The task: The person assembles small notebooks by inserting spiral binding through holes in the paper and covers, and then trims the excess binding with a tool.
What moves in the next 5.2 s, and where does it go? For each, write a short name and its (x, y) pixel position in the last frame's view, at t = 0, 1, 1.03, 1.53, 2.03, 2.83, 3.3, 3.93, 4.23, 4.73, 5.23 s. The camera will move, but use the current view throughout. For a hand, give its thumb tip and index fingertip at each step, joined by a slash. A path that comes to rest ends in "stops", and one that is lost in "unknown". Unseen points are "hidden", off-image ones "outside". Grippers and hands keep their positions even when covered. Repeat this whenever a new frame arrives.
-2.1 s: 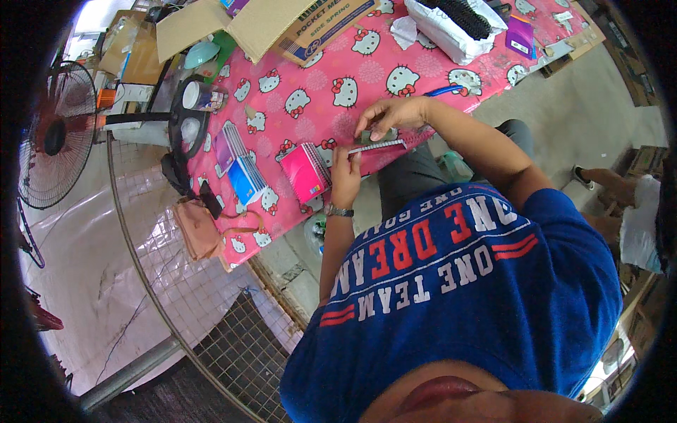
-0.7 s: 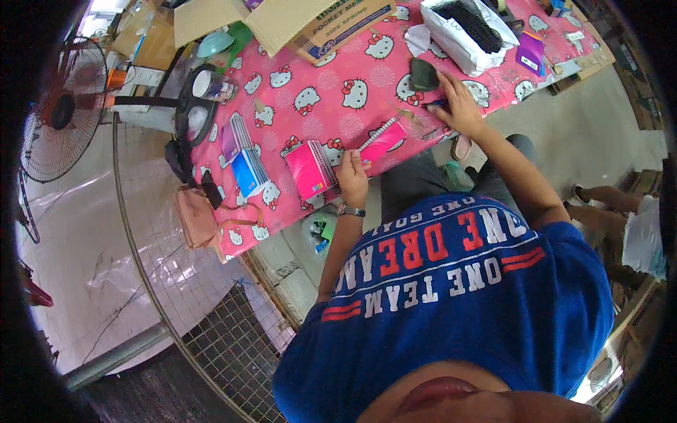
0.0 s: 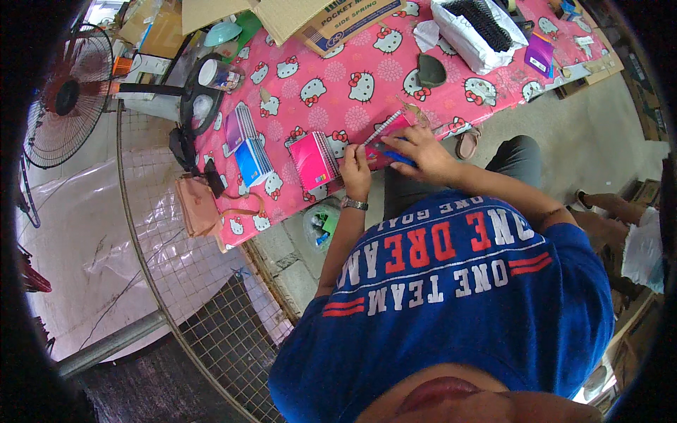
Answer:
pink spiral notebook: (387, 131) (389, 130) (389, 130) (310, 161) (310, 155) hidden hidden hidden hidden hidden hidden
blue-handled cutting pliers: (394, 157) (382, 161) (382, 161) (397, 141) (413, 129) (354, 159) (341, 163) stops
left hand: (364, 147)/(361, 145) (364, 154)/(364, 147) (364, 154)/(364, 147) (291, 151)/(294, 143) (309, 161)/(295, 143) (305, 167)/(290, 158) (339, 181)/(333, 184) (335, 185)/(337, 185) (339, 180)/(339, 180) stops
right hand: (398, 164)/(387, 136) (384, 170)/(376, 153) (381, 169)/(375, 157) (398, 153)/(392, 140) (409, 125)/(400, 114) (370, 162)/(356, 150) (348, 159)/(338, 153) (352, 155)/(345, 150) (350, 157)/(343, 152) (352, 156)/(345, 150) (353, 159)/(350, 153)

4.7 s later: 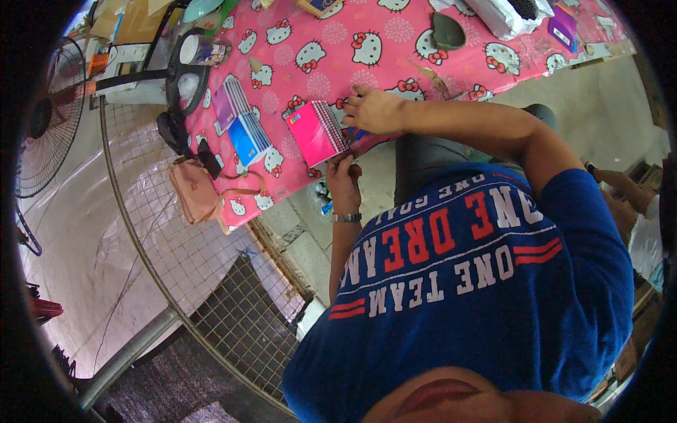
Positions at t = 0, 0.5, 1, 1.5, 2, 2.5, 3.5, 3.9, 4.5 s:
blue-handled cutting pliers: (355, 135) (354, 138) (354, 138) (353, 142) (354, 140) (393, 106) (379, 113) (374, 110) (376, 106)
left hand: (349, 156)/(346, 153) (350, 152)/(348, 152) (349, 153)/(347, 153) (353, 154)/(349, 153) (354, 151)/(351, 151) (352, 174)/(354, 172) (312, 143)/(287, 140) (335, 132)/(317, 123) (345, 138)/(329, 129)
right hand: (358, 126)/(350, 120) (360, 129)/(355, 123) (363, 130)/(360, 124) (360, 132)/(361, 127) (357, 127)/(355, 121) (400, 109)/(387, 93) (385, 122)/(375, 103) (381, 119)/(371, 98) (379, 111)/(370, 90)

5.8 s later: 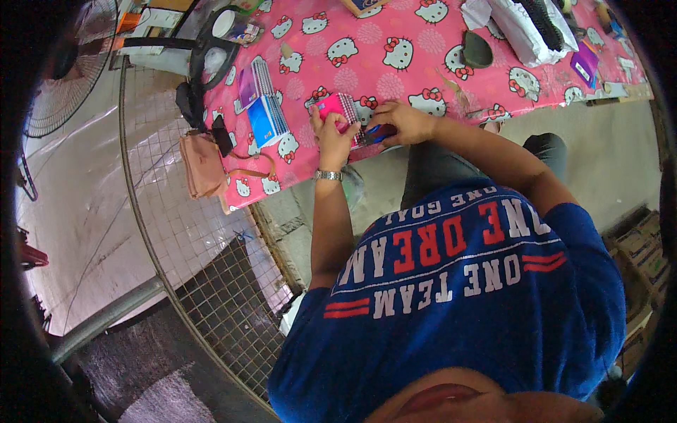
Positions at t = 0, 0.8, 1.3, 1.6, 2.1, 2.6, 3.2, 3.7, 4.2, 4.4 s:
stack of pink spiral notebooks: (338, 115) (338, 115) (338, 115) (338, 115) (340, 123) (357, 127) (443, 102) (484, 116) (452, 115) (443, 116)
blue-handled cutting pliers: (374, 133) (380, 133) (372, 133) (376, 130) (379, 123) (378, 115) (492, 165) (505, 178) (493, 179) (498, 174)
left hand: (359, 125)/(343, 121) (360, 132)/(342, 122) (358, 132)/(341, 121) (356, 133)/(341, 123) (333, 120)/(320, 111) (347, 128)/(355, 122) (397, 106)/(434, 78) (441, 117)/(479, 91) (411, 109)/(441, 83) (411, 120)/(438, 84)
right hand: (387, 146)/(371, 128) (390, 144)/(378, 130) (381, 143)/(378, 135) (387, 142)/(375, 129) (376, 129)/(385, 120) (367, 127)/(370, 125) (491, 180)/(496, 148) (504, 192)/(514, 166) (488, 194)/(490, 172) (495, 191)/(501, 162)

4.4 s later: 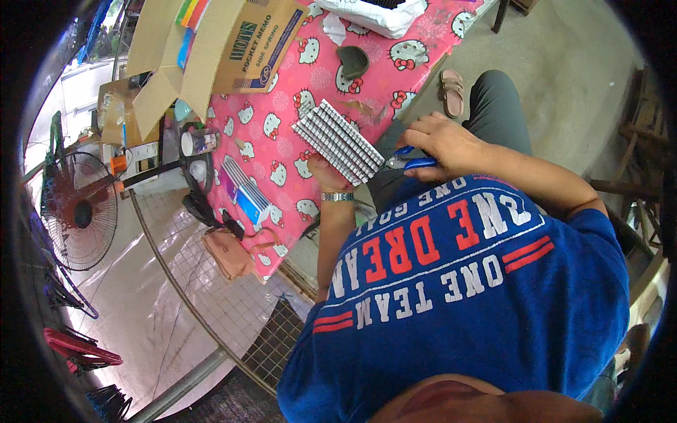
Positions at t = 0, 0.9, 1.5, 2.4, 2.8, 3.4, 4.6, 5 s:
stack of pink spiral notebooks: (338, 143) (342, 149) (341, 151) (328, 172) (328, 161) (317, 161) stops
blue-handled cutting pliers: (407, 160) (413, 160) (412, 157) (406, 136) (372, 136) (351, 159) (347, 173) (347, 172)
left hand: (322, 160)/(332, 115) (318, 158)/(335, 120) (308, 158)/(334, 129) (317, 169)/(330, 153) (317, 154)/(317, 130) (299, 185)/(289, 183) (344, 184)/(341, 184) (343, 185)/(341, 184)
right hand: (415, 176)/(404, 147) (414, 178)/(411, 156) (415, 173)/(411, 151) (402, 152)/(404, 136) (369, 147)/(374, 147) (354, 173)/(348, 158) (360, 167)/(355, 162) (361, 160)/(351, 155)

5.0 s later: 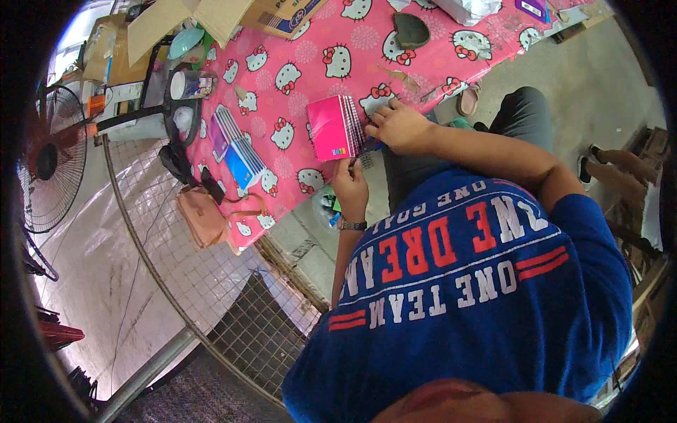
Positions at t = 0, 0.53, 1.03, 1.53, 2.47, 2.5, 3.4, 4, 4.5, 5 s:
blue-handled cutting pliers: (368, 147) (371, 142) (369, 147) (371, 145) (371, 145) (370, 145) (404, 115) (405, 110) (390, 142) (376, 147)
left hand: (359, 161)/(355, 159) (355, 165)/(355, 161) (361, 160)/(360, 159) (369, 159)/(366, 158) (364, 158)/(363, 156) (364, 158)/(363, 156) (367, 191)/(370, 189) (365, 204)/(369, 201) (338, 133)/(314, 124) (358, 127)/(334, 110)
right hand: (387, 138)/(376, 130) (382, 133)/(378, 127) (388, 143)/(385, 139) (385, 134)/(382, 128) (382, 132)/(379, 125) (382, 131)/(378, 125) (420, 118)/(399, 104) (418, 113)/(402, 96) (399, 152)/(384, 130) (385, 156)/(371, 137)

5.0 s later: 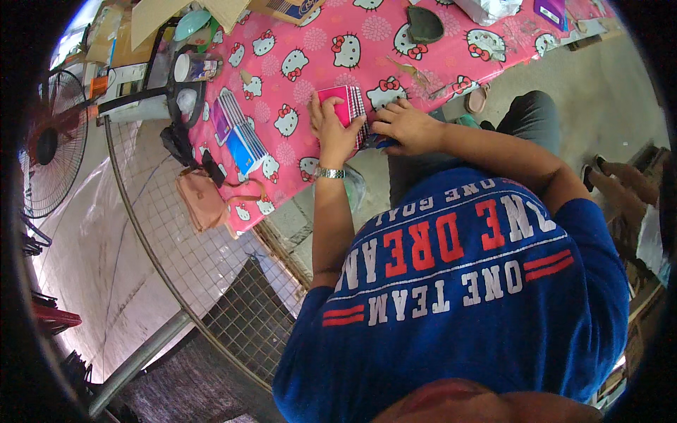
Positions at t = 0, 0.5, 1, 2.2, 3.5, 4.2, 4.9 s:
stack of pink spiral notebooks: (344, 114) (345, 113) (341, 114) (342, 111) (345, 115) (344, 112) (268, 97)
blue-handled cutting pliers: (380, 141) (379, 135) (378, 134) (379, 135) (383, 123) (422, 67) (422, 67)
left hand: (363, 119)/(339, 100) (364, 121)/(340, 100) (358, 125)/(337, 101) (361, 126)/(336, 98) (355, 120)/(326, 97) (333, 133)/(324, 118) (287, 131)/(274, 131)
right hand: (389, 150)/(376, 131) (382, 149)/(378, 134) (386, 145)/(380, 126) (388, 144)/(378, 128) (391, 129)/(388, 111) (358, 123)/(356, 116) (276, 105)/(278, 98)

